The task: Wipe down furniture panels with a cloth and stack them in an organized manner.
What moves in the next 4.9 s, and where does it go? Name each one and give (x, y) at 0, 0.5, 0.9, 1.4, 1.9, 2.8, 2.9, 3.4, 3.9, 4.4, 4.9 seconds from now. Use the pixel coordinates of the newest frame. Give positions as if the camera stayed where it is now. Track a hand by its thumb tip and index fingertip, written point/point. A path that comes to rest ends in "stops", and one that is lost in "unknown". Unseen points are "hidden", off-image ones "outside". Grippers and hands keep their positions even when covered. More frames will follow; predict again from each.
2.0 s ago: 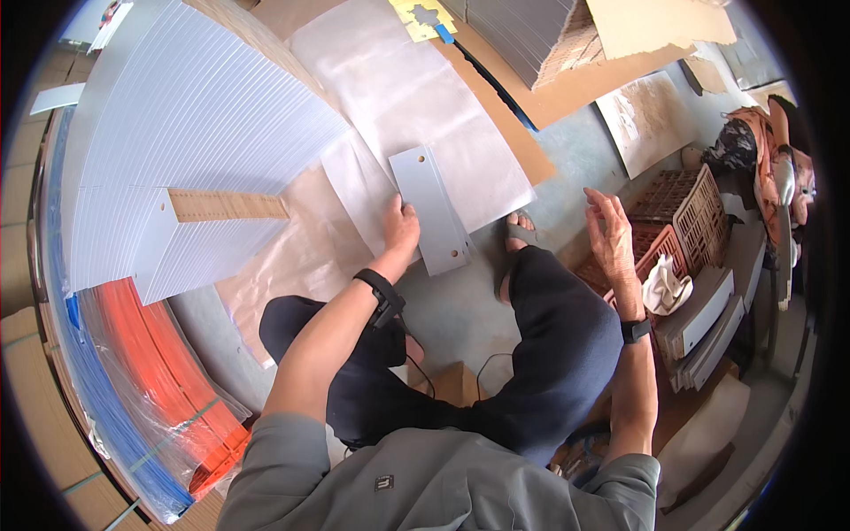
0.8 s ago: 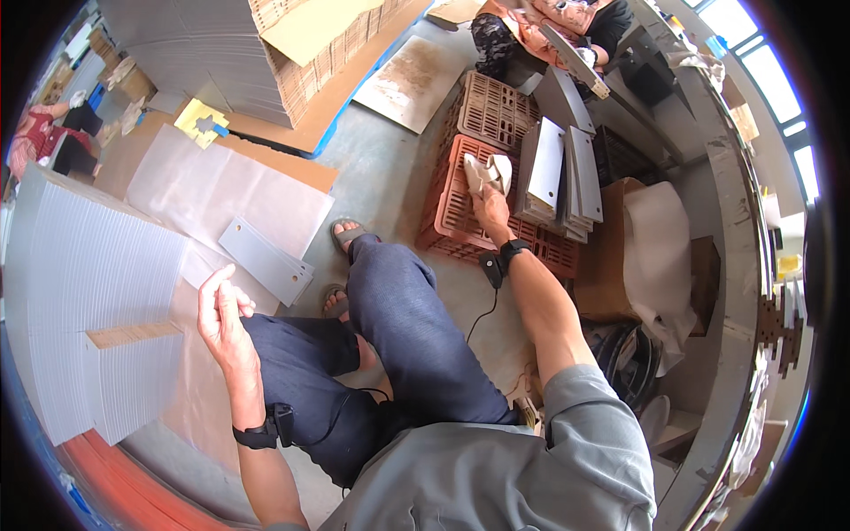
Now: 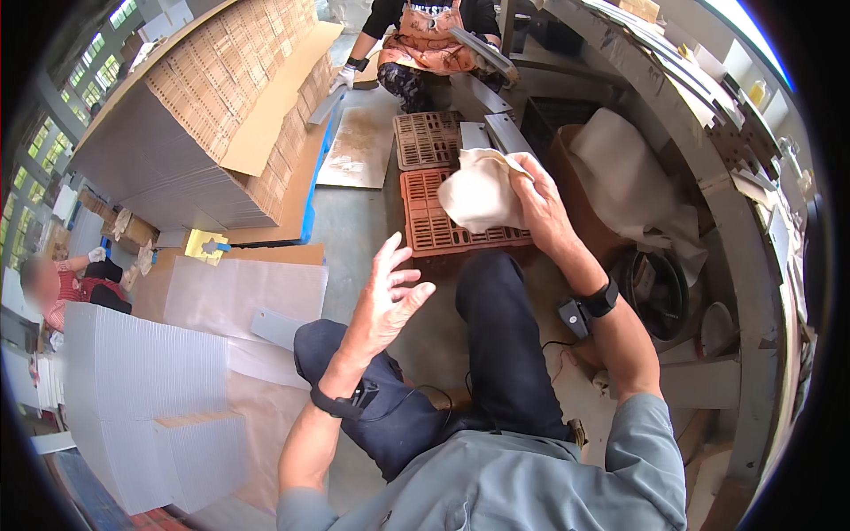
cream wiping cloth: (481, 191) (435, 216) (559, 161) (560, 161) (448, 159) (396, 207) (380, 252) (407, 240) (420, 248) stops
grey panel with two holes: (474, 138) (474, 138) (473, 159) (462, 159) (477, 223) (371, 210) (351, 201) (331, 198) (358, 195) stops
left hand: (426, 284)/(397, 240) (431, 217)/(427, 207) (454, 175)/(443, 185) (444, 181)/(443, 185) (439, 266)/(432, 251) (372, 274)/(363, 260) (350, 270)/(338, 255) (335, 265)/(324, 252) (362, 265)/(349, 252) stops
right hand: (515, 173)/(499, 172) (443, 229)/(439, 199) (573, 161)/(574, 158) (582, 157)/(582, 156) (465, 163)/(467, 151) (396, 222)/(381, 226) (385, 260)/(371, 256) (417, 254)/(402, 232) (398, 235)/(388, 234) stops

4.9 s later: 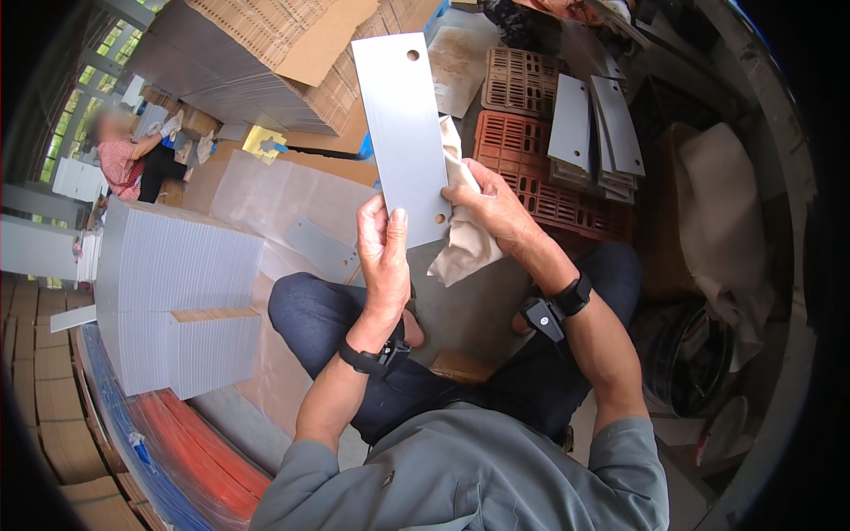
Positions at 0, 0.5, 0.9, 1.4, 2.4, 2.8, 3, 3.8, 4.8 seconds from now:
cream wiping cloth: (464, 223) (466, 226) (469, 228) (471, 231) (433, 211) (446, 183) (382, 209) (447, 156) (475, 184)
grey panel with two holes: (401, 138) (406, 139) (395, 141) (394, 143) (362, 168) (386, 199) (424, 207) (419, 204) (391, 186)
left hand: (397, 212)/(391, 194) (400, 216)/(393, 196) (389, 211)/(387, 191) (379, 207)/(390, 187) (401, 184)/(359, 167) (338, 199)/(393, 172) (378, 205)/(425, 189) (370, 191)/(426, 173) (347, 182)/(405, 158)
right hand: (445, 191)/(439, 182) (448, 193)/(437, 176) (454, 214)/(434, 186) (442, 201)/(434, 187) (433, 240)/(438, 216) (479, 188)/(467, 158) (413, 241)/(405, 224) (442, 202)/(446, 188) (481, 220)/(489, 180)

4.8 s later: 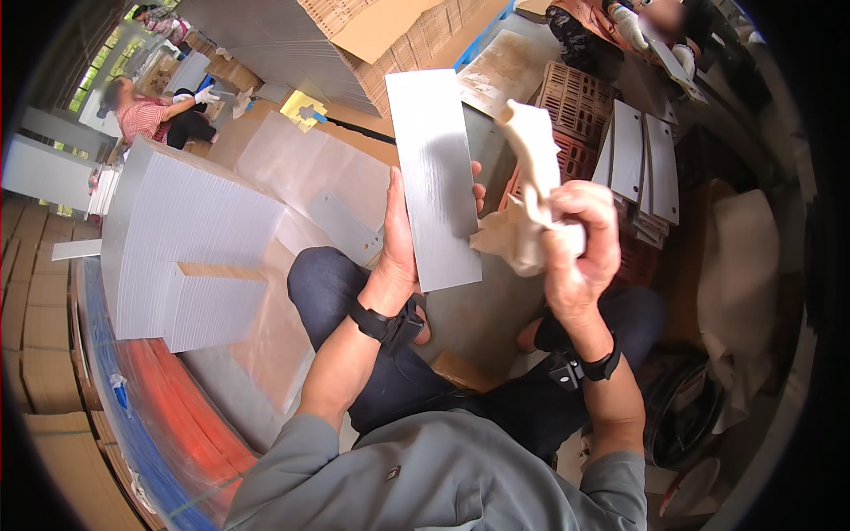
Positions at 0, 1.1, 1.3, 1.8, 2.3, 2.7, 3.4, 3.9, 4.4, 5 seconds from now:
cream wiping cloth: (531, 199) (502, 145) (581, 116) (457, 276) (471, 276) (481, 275) (486, 232) (524, 149) (520, 167) (502, 273)
grey panel with two holes: (436, 179) (467, 232) (452, 230) (363, 196) (344, 226) (347, 229) (356, 214) (483, 244) (490, 236) (338, 227)
left hand: (393, 166)/(455, 154) (431, 193)/(490, 200) (436, 191)/(497, 197) (359, 181)/(374, 184) (347, 217)/(324, 235) (351, 222)/(319, 235) (359, 207)/(330, 210) (454, 229)/(453, 232) (451, 213)/(453, 214) (319, 217)/(314, 225)
right hand: (529, 237)/(546, 198) (497, 192)/(504, 176) (551, 147)/(564, 131) (469, 307)/(470, 292) (483, 303)/(483, 287) (489, 302)/(490, 287) (493, 262)/(498, 247) (510, 185)/(515, 174) (509, 200)/(512, 188) (501, 306)/(501, 297)

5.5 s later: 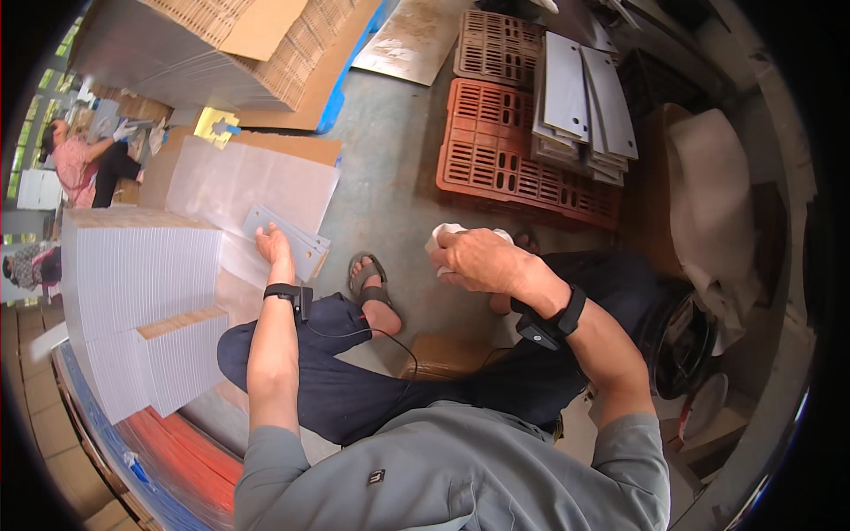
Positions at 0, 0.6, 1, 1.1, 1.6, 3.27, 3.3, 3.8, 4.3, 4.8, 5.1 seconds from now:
cream wiping cloth: (446, 242) (539, 118) (567, 123) (585, 117) (571, 126) (390, 172) (388, 198) (543, 106) (618, 111) (362, 188) (440, 245)
grey panel with two holes: (566, 86) (588, 86) (588, 85) (597, 89) (563, 223) (432, 255) (424, 247) (473, 263) (474, 270) (380, 208) (290, 209)
left hand: (274, 222)/(269, 228) (551, 102)/(522, 100) (535, 95)/(526, 106) (531, 96)/(532, 102) (447, 242)/(443, 217) (370, 201)/(429, 192) (363, 207)/(412, 190) (356, 203)/(453, 213) (385, 189)/(468, 205) (316, 168)/(390, 151) (249, 169)/(331, 132)
right hand: (453, 278)/(453, 262) (529, 162)/(542, 146) (556, 163)/(564, 148) (565, 156)/(576, 139) (575, 99)/(571, 94) (406, 244)/(398, 233) (403, 268)/(393, 258) (541, 68)/(542, 60) unknown

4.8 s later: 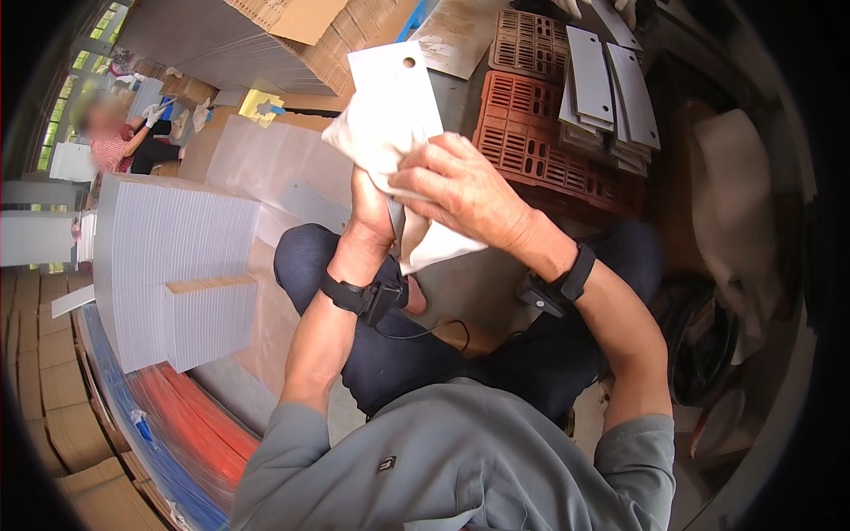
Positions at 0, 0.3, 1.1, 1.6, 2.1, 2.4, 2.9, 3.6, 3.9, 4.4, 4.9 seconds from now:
cream wiping cloth: (392, 149) (463, 214) (429, 124) (525, 157) (559, 103) (443, 132) (428, 126) (498, 148) (385, 154) (519, 112) (430, 139)
grey panel with two holes: (402, 143) (343, 138) (368, 140) (381, 143) (398, 144) (400, 135) (439, 171) (433, 170) (419, 199) (465, 199) (445, 191)
left hand: (352, 133)/(420, 123) (293, 128)/(368, 102) (298, 131)/(361, 91) (329, 131)/(401, 108) (348, 124)/(422, 106) (349, 118)/(406, 90) (395, 138)/(441, 128) (389, 145)/(439, 144) (425, 187)/(468, 188) (431, 173)/(488, 196) (403, 157)/(464, 159)
right hand: (414, 210)/(404, 185) (481, 244)/(474, 232) (428, 189)/(422, 170) (511, 143)/(511, 136) (621, 86)/(597, 65) (425, 171)/(428, 118) (428, 176)/(406, 136) (520, 93)/(504, 93) (412, 190)/(389, 150) (539, 51)/(529, 68) (441, 140)/(443, 106)

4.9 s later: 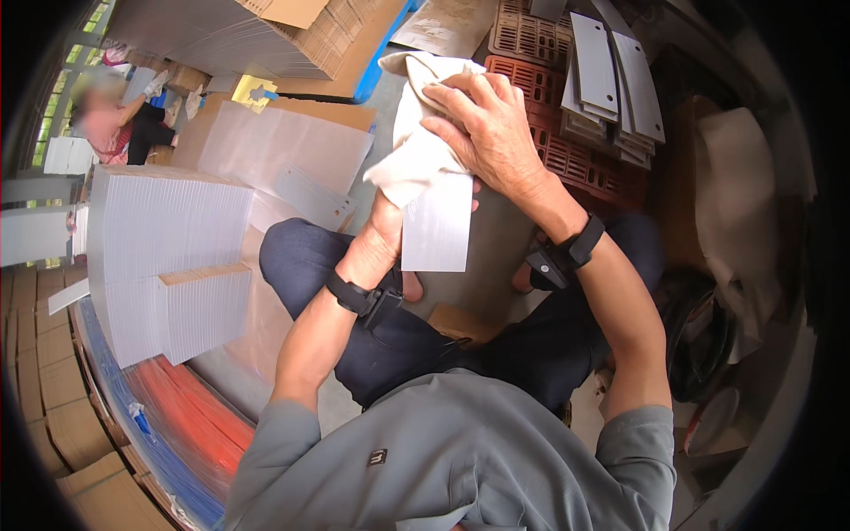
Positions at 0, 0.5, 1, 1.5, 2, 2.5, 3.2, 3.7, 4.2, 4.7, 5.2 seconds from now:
cream wiping cloth: (422, 126) (446, 266) (433, 201) (481, 90) (487, 122) (448, 90) (504, 57) (495, 77) (480, 95) (482, 96) (484, 67)
grey panel with two holes: (438, 179) (386, 135) (444, 159) (429, 158) (452, 154) (452, 183) (479, 182) (476, 184) (475, 191) (478, 192) (471, 188)
left hand: (395, 145)/(458, 146) (337, 124)/(404, 108) (385, 155)/(441, 146) (439, 159)/(417, 139) (434, 170)/(434, 168) (437, 189)/(424, 196) (448, 213)/(433, 212) (451, 209)/(430, 209) (451, 207)/(435, 208) (451, 208)/(430, 212) (430, 184)/(421, 208)
right hand: (433, 127)/(436, 93) (456, 289)/(461, 279) (431, 159)/(443, 137) (492, 75)/(492, 72) (476, 115)/(469, 111) (465, 133)/(463, 103) (544, 64)/(532, 48) (539, 76)/(512, 63) (500, 119)/(502, 84) (503, 108)/(507, 88) (503, 88)/(516, 67)

